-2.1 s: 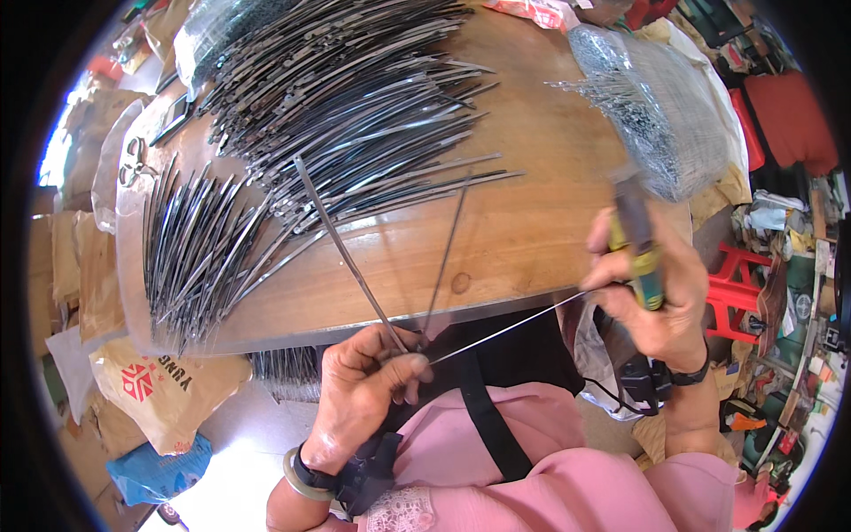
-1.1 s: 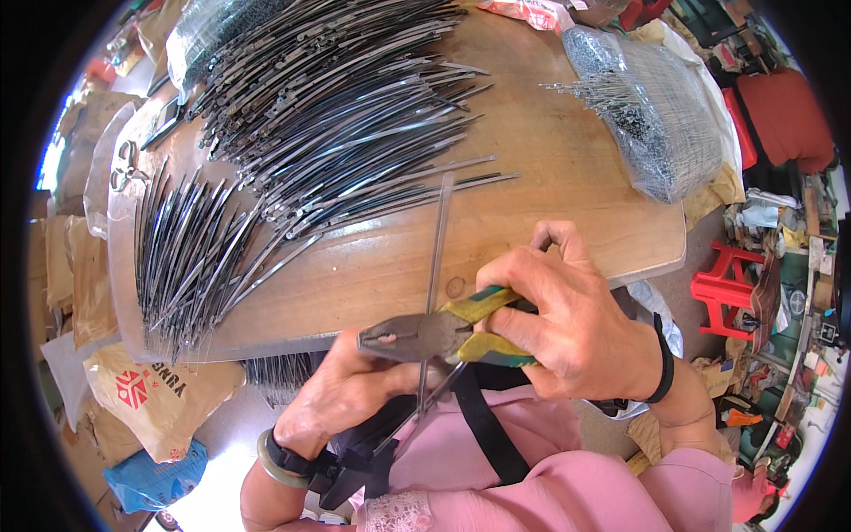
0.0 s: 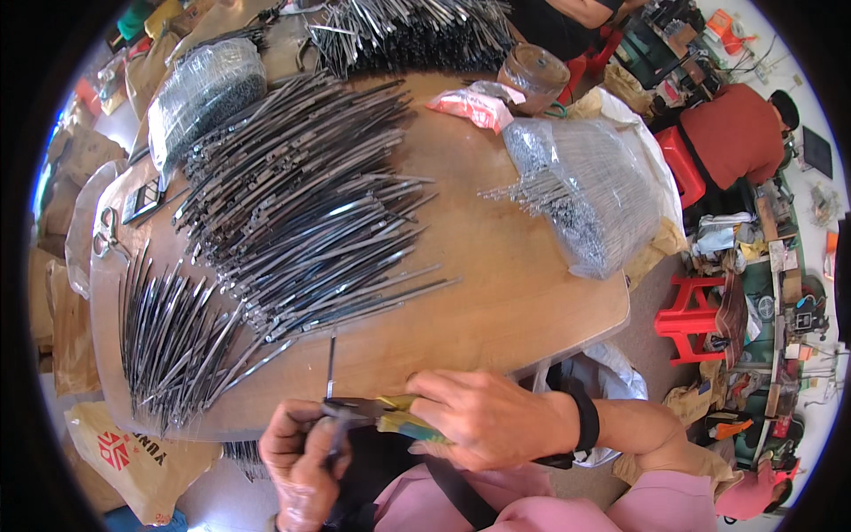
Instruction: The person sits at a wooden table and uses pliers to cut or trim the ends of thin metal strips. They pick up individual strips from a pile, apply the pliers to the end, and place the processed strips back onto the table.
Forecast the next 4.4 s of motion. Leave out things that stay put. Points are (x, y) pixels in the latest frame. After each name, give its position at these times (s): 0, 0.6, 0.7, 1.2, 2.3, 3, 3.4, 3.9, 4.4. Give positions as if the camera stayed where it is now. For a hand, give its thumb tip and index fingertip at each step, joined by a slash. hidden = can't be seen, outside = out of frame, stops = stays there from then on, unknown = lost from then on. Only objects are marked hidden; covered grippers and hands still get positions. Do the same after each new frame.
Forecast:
yellow and green pliers: (379, 414) (510, 171) (563, 155) (734, 279) (414, 370) (411, 415) (504, 398) (429, 428) (480, 209)
hinged thin metal strip: hidden hidden hidden hidden (355, 340) (388, 377) (418, 424) (379, 420) (248, 376)
thin silver wire: hidden hidden hidden (580, 270) (417, 414) (395, 470) hidden hidden hidden
left hand: (326, 425)/(321, 426) (253, 385)/(246, 363) (278, 356)/(273, 330) (265, 314)/(271, 306) (403, 450)/(404, 441) (416, 423)/(424, 427) (405, 436)/(411, 436) (371, 430)/(372, 430) (211, 400)/(193, 379)
right hand: (442, 448)/(437, 411) (523, 204)/(530, 181) (549, 202)/(557, 174) (653, 304)/(661, 289) (472, 385)/(457, 364) (462, 422)/(444, 408) (496, 442)/(497, 410) (466, 457)/(461, 425) (517, 229)/(509, 211)

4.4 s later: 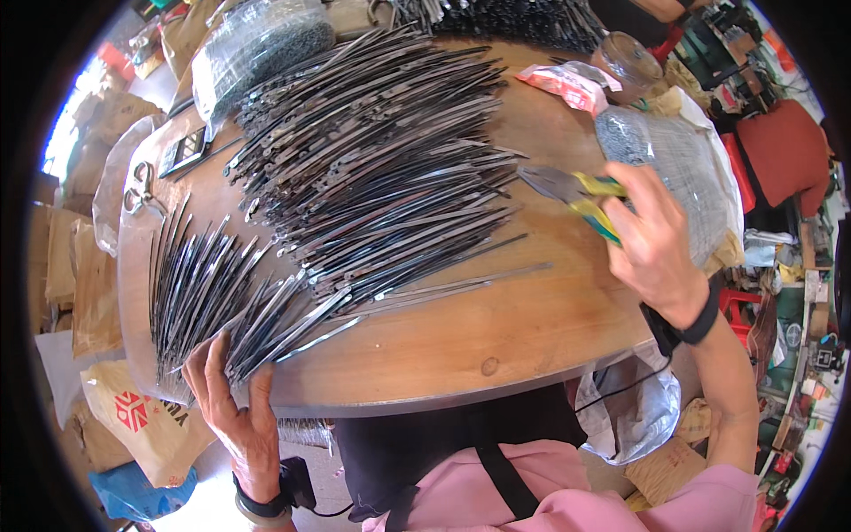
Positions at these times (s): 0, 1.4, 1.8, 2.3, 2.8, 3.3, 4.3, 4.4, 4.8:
yellow and green pliers: (578, 193) (691, 288) (591, 333) (561, 353) (492, 374) (535, 408) (556, 225) (553, 180) (739, 201)
hinged thin metal strip: hidden (384, 329) (376, 328) (418, 337) (436, 337) (447, 370) (304, 403) hidden hidden
thin silver wire: hidden (584, 387) (537, 396) (505, 408) (487, 418) hidden hidden hidden hidden
left hand: (257, 370)/(239, 347) (461, 434)/(455, 406) (466, 432)/(463, 418) (463, 443)/(459, 441) (458, 451)/(466, 430) (466, 421)/(474, 417) (261, 394)/(252, 390) (255, 366)/(242, 347) (367, 318)/(372, 300)
right hand: (611, 220)/(610, 200) (674, 366)/(658, 340) (555, 398)/(543, 386) (547, 400)/(549, 381) (541, 399)/(531, 380) (550, 406)/(548, 395) (572, 279)/(571, 248) (600, 225)/(593, 201) (693, 229)/(701, 211)

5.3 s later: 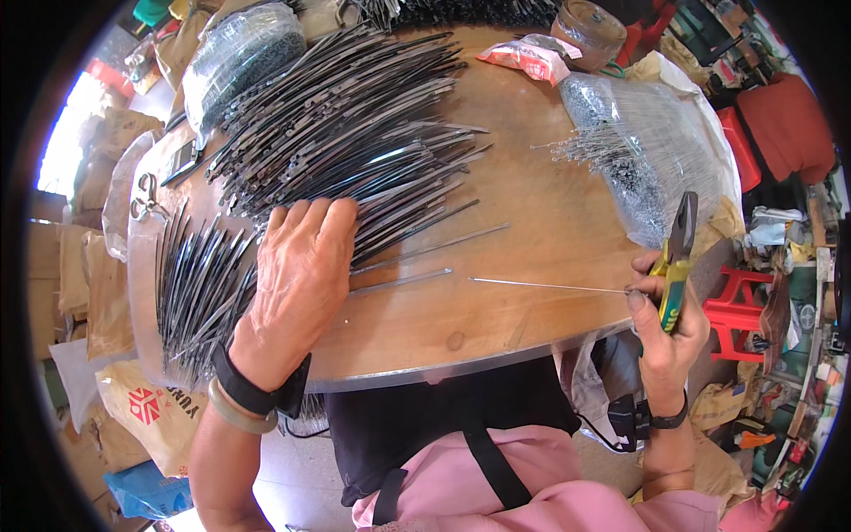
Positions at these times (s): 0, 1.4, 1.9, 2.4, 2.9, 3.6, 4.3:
yellow and green pliers: (675, 263) (640, 297) (454, 352) (474, 386) (497, 398) (516, 293) (475, 300)
hinged thin metal strip: hidden (396, 301) (423, 313) (444, 340) (449, 388) (222, 317) hidden
thin silver wire: (558, 286) (512, 379) (459, 395) hidden hidden hidden hidden
left hand: (343, 232)/(347, 219) (447, 418)/(448, 402) (434, 429)/(444, 408) (454, 398)/(460, 395) (432, 402)/(431, 398) (228, 359)/(215, 344) (298, 367)/(285, 333)
right hand: (641, 300)/(645, 288) (583, 353)/(591, 331) (514, 374)/(503, 352) (523, 385)/(509, 370) (517, 431)/(516, 400) (516, 339)/(516, 303) (515, 310)/(512, 298)

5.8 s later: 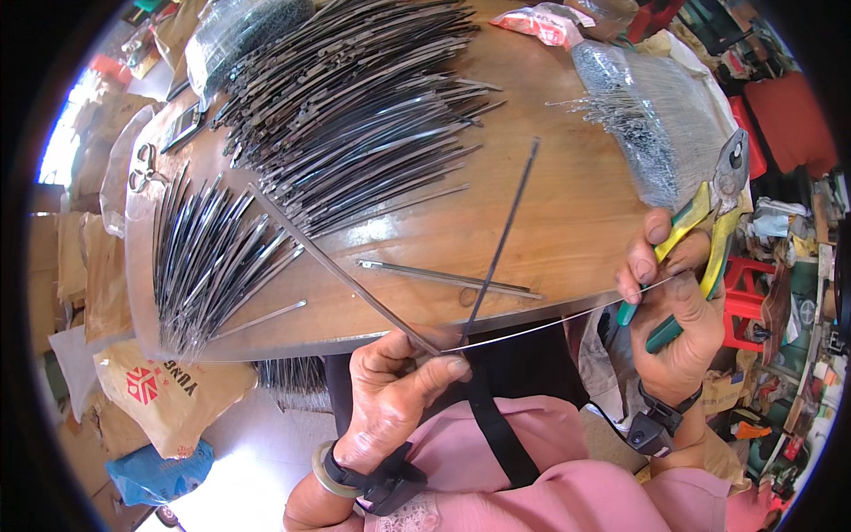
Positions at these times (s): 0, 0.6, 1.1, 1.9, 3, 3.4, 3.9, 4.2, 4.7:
yellow and green pliers: (715, 206) (507, 276) (477, 313) (521, 343) (568, 99) (717, 67) (813, 284) (746, 224) (624, 258)
hinged thin metal strip: (343, 277) (405, 256) (424, 271) (450, 328) hidden hidden hidden hidden hidden
hinged thin metal strip: (445, 278) (445, 278) (445, 278) (445, 278) (446, 279) (450, 255) (431, 281) (359, 266) (351, 255)
thin silver wire: (565, 318) (485, 336) (452, 377) hidden hidden hidden hidden hidden hidden
thin silver wire: hidden hidden hidden hidden hidden hidden (734, 208) (565, 298) (510, 321)
left hand: (465, 363)/(457, 343) (447, 374)/(449, 364) (435, 373)/(457, 343) (434, 354)/(438, 353) (373, 300)/(377, 267) (374, 279)/(377, 265) (355, 353)/(352, 329) (416, 378)/(425, 346) (438, 360)/(438, 340)
right hand: (684, 290)/(678, 270) (549, 317)/(541, 288) (549, 345)/(532, 314) (528, 398)/(532, 352) (615, 143)/(617, 116) (661, 91)/(666, 80) (761, 253)/(772, 236) (697, 285)/(694, 262) (591, 291)/(592, 275)

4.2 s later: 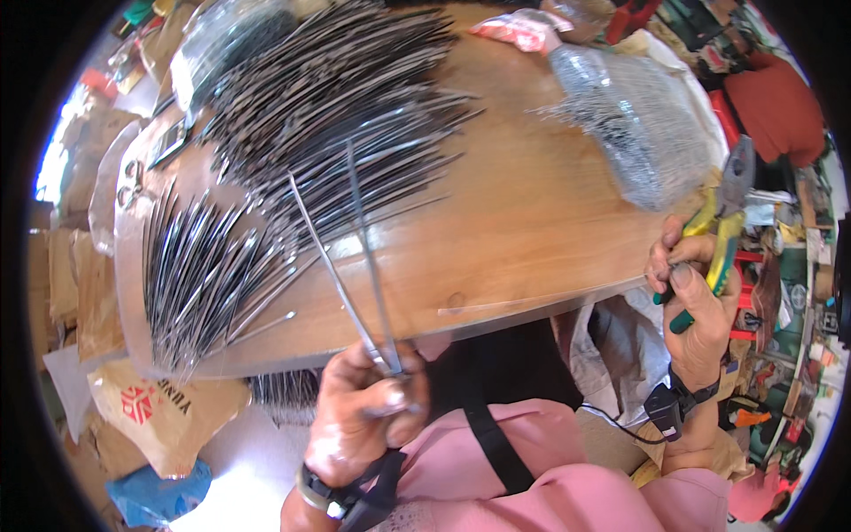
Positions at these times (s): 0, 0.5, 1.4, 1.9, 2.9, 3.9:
yellow and green pliers: (725, 213) (601, 256) (440, 315) (445, 358) (426, 359) (684, 96)
hinged thin metal strip: (338, 282) (332, 271) (350, 290) (424, 295) (369, 349) hidden
thin silver wire: (545, 301) (491, 327) (438, 363) hidden hidden hidden
left hand: (400, 389)/(408, 357) (424, 370)/(422, 350) (408, 394)/(409, 338) (430, 362)/(447, 367) (371, 356)/(370, 366) (287, 249)/(287, 239)
right hand: (679, 277)/(674, 255) (570, 292)/(570, 276) (510, 336)/(485, 308) (515, 351)/(502, 330) (473, 396)/(479, 362) (664, 131)/(677, 110)

